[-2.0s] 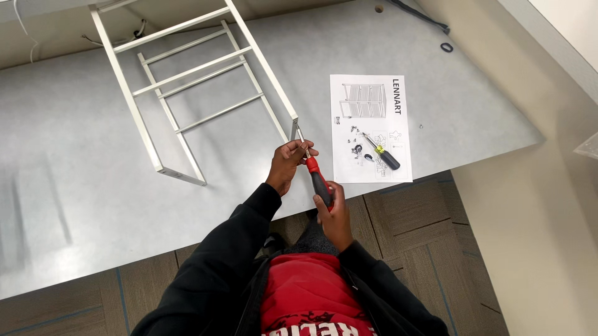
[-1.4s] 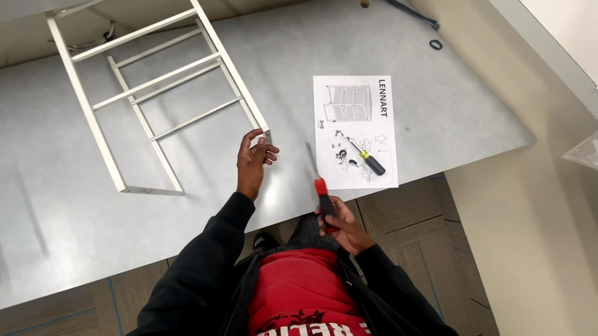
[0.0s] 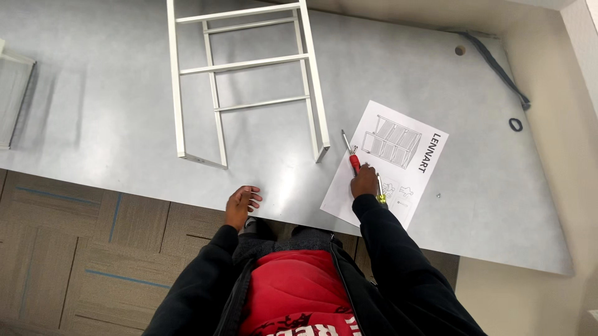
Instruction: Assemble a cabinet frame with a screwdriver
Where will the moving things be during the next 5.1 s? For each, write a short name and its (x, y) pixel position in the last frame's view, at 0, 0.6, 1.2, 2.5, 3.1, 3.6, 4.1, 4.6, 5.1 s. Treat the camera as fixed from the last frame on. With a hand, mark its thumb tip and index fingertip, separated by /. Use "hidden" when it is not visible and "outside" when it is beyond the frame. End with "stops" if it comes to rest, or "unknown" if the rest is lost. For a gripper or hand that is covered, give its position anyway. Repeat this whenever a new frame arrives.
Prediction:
red and black screwdriver: (354, 161) (362, 164) (306, 205) (246, 205) (227, 232) (222, 233) (210, 214) (207, 207) (207, 205)
small metal screw: hidden hidden (278, 213) (213, 196) (203, 191) (200, 192) (193, 169) (197, 159) (198, 157)
left hand: (248, 188)/(259, 190) (231, 188)/(244, 193) (275, 214)/(281, 209) (212, 194)/(217, 190) (200, 188)/(204, 185) (197, 192)/(203, 188) (188, 169)/(184, 155) (193, 159)/(203, 149) (192, 160)/(204, 149)
right hand: (357, 178)/(364, 170) (360, 183)/(369, 174) (277, 215)/(291, 212) (221, 212)/(231, 212) (217, 244)/(225, 233) (215, 243)/(224, 231) (197, 228)/(205, 221) (194, 222)/(204, 213) (196, 220)/(209, 212)

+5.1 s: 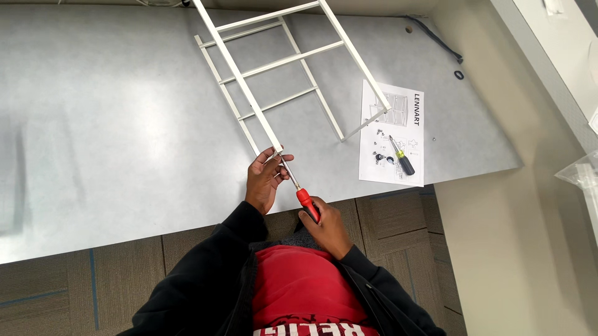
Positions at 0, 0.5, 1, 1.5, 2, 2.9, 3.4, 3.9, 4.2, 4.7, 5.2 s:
red and black screwdriver: (303, 196) (308, 198) (315, 196) (315, 195) (313, 197) (314, 194) (315, 192) (315, 193) (312, 193) (332, 192) (284, 160)
white metal cabinet frame: (281, 76) (284, 78) (285, 76) (284, 74) (287, 74) (288, 74) (287, 72) (287, 75) (286, 72) (289, 88) (280, 93)
small metal screw: (280, 155) (287, 159) (289, 158) (290, 156) (292, 157) (292, 154) (293, 152) (291, 153) (290, 152) hidden hidden
left hand: (280, 157)/(280, 147) (295, 170)/(290, 151) (297, 165)/(293, 149) (299, 162)/(296, 148) (301, 163)/(299, 149) (302, 160)/(300, 147) (301, 159)/(299, 147) (300, 159)/(298, 148) (298, 159)/(297, 147) (284, 182)/(290, 171) (255, 196)/(253, 195)
right hand: (301, 212)/(304, 204) (311, 213)/(310, 201) (325, 222)/(329, 204) (339, 213)/(325, 211) (334, 216)/(324, 217) (316, 222)/(332, 209) (319, 220)/(332, 207) (323, 218)/(327, 209) (315, 220)/(323, 208) (317, 211)/(316, 204) (269, 188)/(275, 188)

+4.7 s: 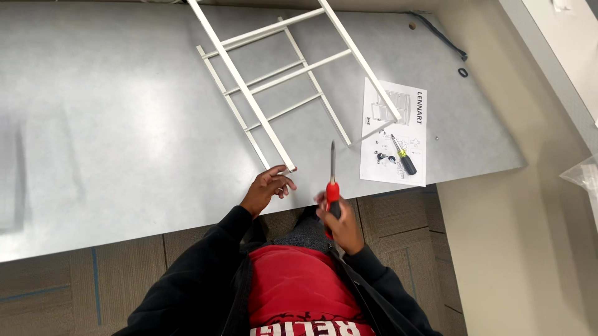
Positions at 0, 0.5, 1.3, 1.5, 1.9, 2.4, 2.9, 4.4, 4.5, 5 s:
red and black screwdriver: (333, 191) (284, 158) (415, 154) (397, 168) (358, 167) (384, 130) (370, 128) (393, 183) (396, 184) (378, 190)
white metal cabinet frame: (291, 84) (278, 90) (286, 116) (284, 114) (277, 98) (300, 52) (288, 62) (300, 76) stops
small metal screw: hidden hidden hidden hidden hidden hidden hidden (376, 187) (377, 187) (375, 151)
left hand: (285, 180)/(291, 169) (256, 193)/(254, 192) (230, 156)/(232, 170) (269, 158)/(270, 167) (357, 143)/(354, 148) (363, 115)/(363, 119) (337, 114)/(340, 114) (378, 186)/(378, 182) (380, 184)/(379, 182) (373, 152)/(374, 151)
right hand: (318, 210)/(317, 203) (269, 187)/(274, 187) (390, 178)/(389, 173) (372, 187)/(373, 182) (342, 175)/(342, 177) (380, 138)/(383, 140) (374, 141)/(379, 135) (375, 189)/(375, 189) (380, 189)/(378, 187) (374, 200)/(374, 197)

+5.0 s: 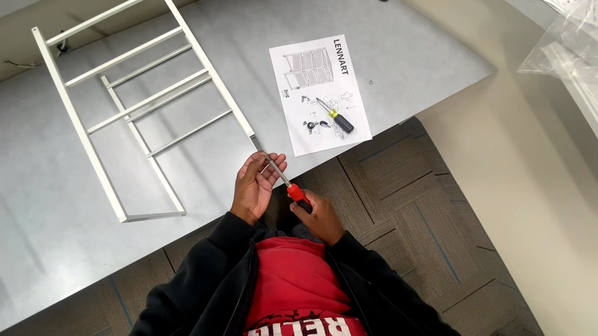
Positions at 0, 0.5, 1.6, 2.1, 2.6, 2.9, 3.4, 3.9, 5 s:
red and black screwdriver: (294, 191) (295, 192) (289, 175) (293, 164) (296, 158) stops
white metal cabinet frame: (151, 110) (151, 110) (157, 105) (157, 99) (158, 96) (157, 95) (159, 96) (157, 95) (158, 89)
small metal screw: (265, 155) (267, 156) (264, 138) (267, 126) (267, 123) stops
left hand: (263, 158)/(265, 155) (264, 155)/(266, 152) (262, 139)/(256, 136) (278, 137)/(268, 117) (276, 130)/(269, 114) (276, 127)/(269, 112) stops
right hand: (292, 204)/(292, 201) (293, 205)/(292, 205) (285, 186)/(285, 191) (292, 183)/(299, 172) (317, 174)/(310, 172) (321, 169)/(305, 172) (322, 170)/(305, 179) (318, 168)/(307, 177) (308, 178)/(308, 163)

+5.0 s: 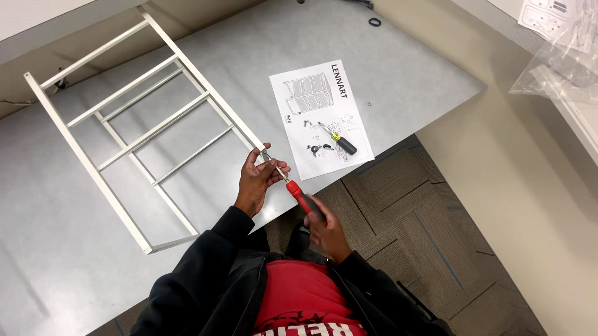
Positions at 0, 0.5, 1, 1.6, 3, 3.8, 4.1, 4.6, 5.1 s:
red and black screwdriver: (294, 189) (295, 191) (293, 190) (292, 189) (317, 178) (307, 110) (310, 114) (316, 120) (292, 183)
white metal cabinet frame: (157, 131) (158, 135) (156, 130) (151, 135) (147, 140) (169, 138) (177, 130) (180, 129) (142, 122)
left hand: (275, 160)/(268, 146) (274, 161)/(269, 148) (273, 158)/(268, 146) (270, 160)/(264, 148) (254, 191)/(256, 184) (192, 251)/(181, 243) (215, 233)/(206, 227) (228, 231)/(216, 223) (276, 210)/(279, 198)
right hand: (310, 212)/(309, 194) (309, 215)/(309, 195) (314, 210)/(308, 200) (305, 216)/(305, 194) (306, 197)/(309, 196) (311, 124)/(314, 115) (313, 130)/(318, 121) (313, 137)/(315, 133) (280, 209)/(286, 203)

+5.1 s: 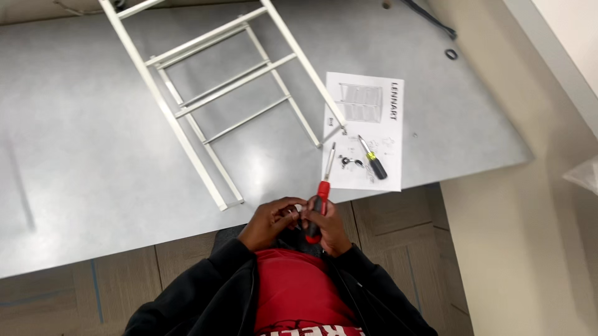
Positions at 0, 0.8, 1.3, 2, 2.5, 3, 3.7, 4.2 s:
red and black screwdriver: (323, 191) (292, 223) (284, 250) (275, 252) (270, 250) (246, 248) (238, 245) (251, 247)
white metal cabinet frame: (227, 90) (227, 90) (227, 90) (227, 90) (227, 90) (227, 90) (227, 90) (216, 58)
small metal screw: (299, 211) (264, 211) (242, 210) (229, 216) (223, 215) (207, 196) (208, 198) (221, 199)
left hand: (299, 213)/(306, 201) (259, 206)/(262, 202) (237, 208)/(242, 204) (223, 212)/(230, 209) (219, 213)/(225, 210) (207, 202)/(219, 198) (208, 207)/(202, 198) (234, 216)/(234, 180)
right hand: (301, 213)/(309, 209) (281, 239)/(283, 235) (280, 262)/(281, 245) (273, 267)/(272, 249) (268, 263)/(271, 246) (240, 266)/(242, 250) (237, 267)/(243, 253) (256, 260)/(257, 248)

